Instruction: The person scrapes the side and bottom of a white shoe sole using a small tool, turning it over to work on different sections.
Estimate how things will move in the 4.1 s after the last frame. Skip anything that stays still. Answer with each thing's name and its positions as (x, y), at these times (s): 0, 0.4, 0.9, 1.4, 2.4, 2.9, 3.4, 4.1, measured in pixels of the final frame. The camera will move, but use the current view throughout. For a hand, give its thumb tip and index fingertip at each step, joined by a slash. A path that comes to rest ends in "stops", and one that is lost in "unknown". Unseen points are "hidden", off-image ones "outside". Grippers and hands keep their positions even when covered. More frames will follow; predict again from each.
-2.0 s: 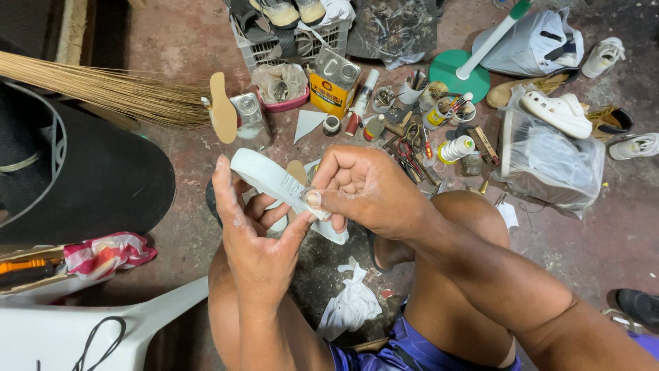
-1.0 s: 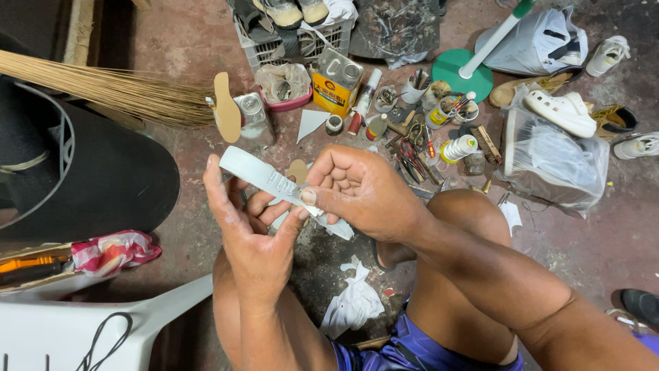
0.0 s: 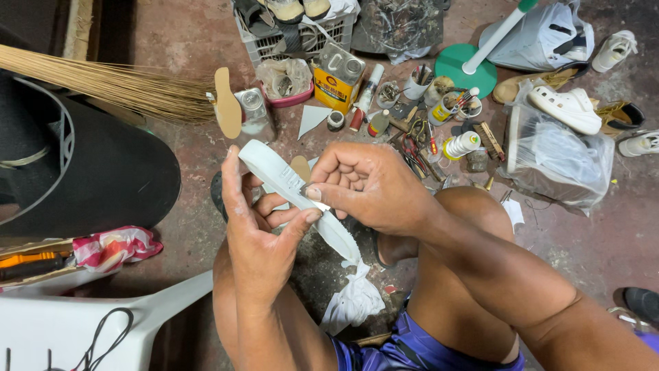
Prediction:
white shoe sole: (297, 198) (295, 194) (293, 190) (286, 184) (354, 207) (347, 201) (350, 202) (352, 228)
small razor blade: (314, 199) (316, 199) (318, 199) (315, 196) (330, 127) (325, 125) (324, 123) (319, 133)
left hand: (314, 212)/(234, 151) (320, 210)/(236, 152) (320, 208)/(232, 155) (314, 204)/(225, 155) (351, 229)/(329, 205) (338, 211)/(324, 201) (340, 212)/(328, 205) (318, 208)/(316, 207)
right hand: (314, 194)/(316, 191) (313, 193)/(320, 190) (315, 191)/(322, 189) (320, 189)/(324, 188) (342, 120)/(349, 122) (334, 132)/(347, 129) (330, 128)/(346, 127) (323, 129)/(335, 127)

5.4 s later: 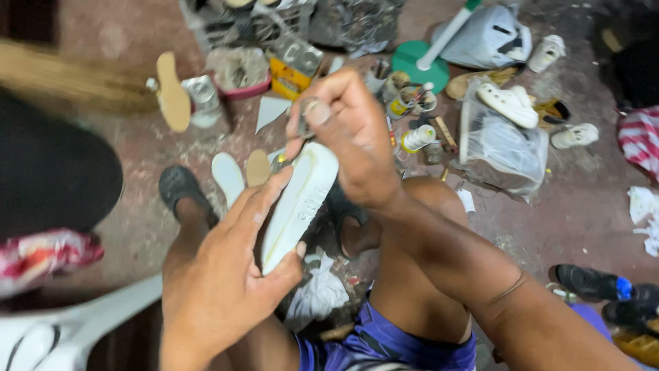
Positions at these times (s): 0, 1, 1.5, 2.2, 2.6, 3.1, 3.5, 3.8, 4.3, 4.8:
white shoe sole: (299, 206) (237, 278) (238, 273) (239, 267) (235, 268) (234, 268) (231, 269) stops
small razor blade: (305, 120) (251, 277) (248, 272) stops
left hand: (293, 255)/(285, 171) (231, 320)/(226, 252) (236, 316)/(226, 247) (238, 313)/(230, 261) (235, 311)/(232, 262) (239, 306)/(224, 246) (236, 306)/(220, 244) (237, 302)/(218, 242) stops
right hand: (314, 115)/(317, 109) (258, 273)/(256, 267) (254, 271)/(254, 260) (252, 267)/(255, 256) (252, 268)/(253, 259) (253, 266)/(250, 257) (246, 269)/(247, 261) (245, 269)/(245, 260) (245, 265)/(252, 259) (244, 266)/(244, 258)

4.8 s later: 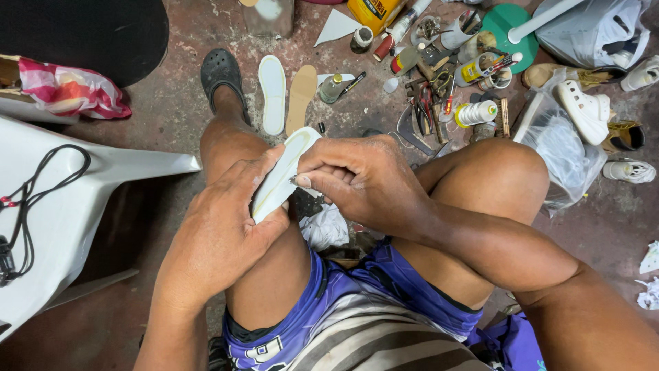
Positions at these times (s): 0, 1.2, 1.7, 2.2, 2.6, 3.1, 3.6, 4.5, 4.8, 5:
white shoe sole: (282, 175) (281, 176) (282, 173) (285, 170) (283, 165) (341, 173) (386, 200) (379, 176) (371, 184) (376, 202)
small razor blade: (303, 187) (302, 188) (305, 186) (306, 185) (302, 190) (395, 65) (407, 46) (371, 55) stops
left hand: (279, 214)/(277, 145) (283, 212)/(274, 145) (282, 211)/(275, 145) (285, 206)/(272, 143) (284, 203)/(269, 137) (329, 218)/(334, 140) (362, 203)/(349, 142) (364, 191)/(358, 188) (360, 195)/(356, 184) (351, 199)/(345, 187)
right hand: (302, 180)/(304, 172) (300, 179)/(303, 175) (302, 179)/(307, 181) (300, 177)/(314, 178) (300, 180)/(310, 179) (410, 68)/(416, 65) (443, 36)/(431, 44) (389, 43)/(393, 42) (378, 43)/(385, 43) (388, 47)/(390, 43)

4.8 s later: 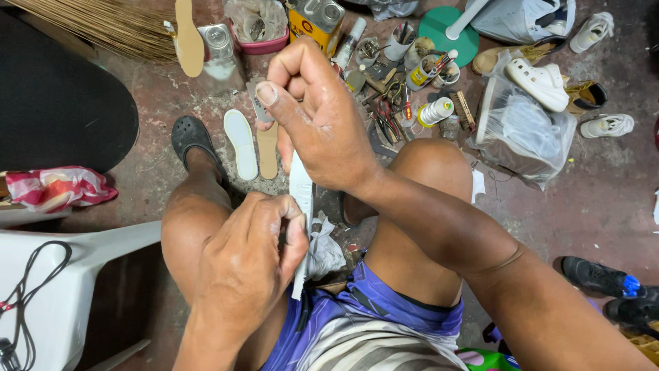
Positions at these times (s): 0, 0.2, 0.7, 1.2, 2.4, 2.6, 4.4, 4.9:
white shoe sole: (301, 211) (307, 227) (303, 232) (269, 206) (170, 188) (179, 196) hidden hidden
small razor blade: (259, 103) (261, 105) (268, 95) (294, 59) hidden hidden (392, 210) (392, 210)
black and cream sole piece: hidden hidden hidden hidden (429, 167) (429, 167) (460, 203) (466, 206)
left hand: (298, 223)/(288, 214) (293, 227)/(283, 219) (267, 238)/(265, 231) (263, 255)/(248, 189) (190, 212)/(178, 199) (193, 209)/(183, 195) unknown
right hand: (264, 91)/(276, 86) (270, 94)/(278, 86) (285, 81)/(289, 80) (309, 48)/(311, 48) (361, 209)/(366, 205) (360, 204)/(367, 201) (458, 204)/(471, 206) (462, 203)/(476, 203)

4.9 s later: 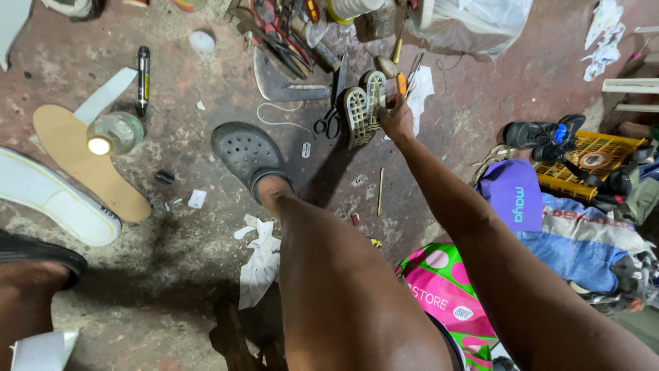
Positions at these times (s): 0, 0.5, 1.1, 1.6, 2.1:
white shoe sole: hidden (68, 322) (90, 306) (177, 324) (141, 370)
black and cream sole piece: (383, 113) (385, 108) (301, 242) hidden outside
right hand: (373, 101)/(387, 94) (374, 104)/(378, 103) (319, 162)/(296, 119) (288, 301)/(242, 281) (294, 230)/(249, 201)

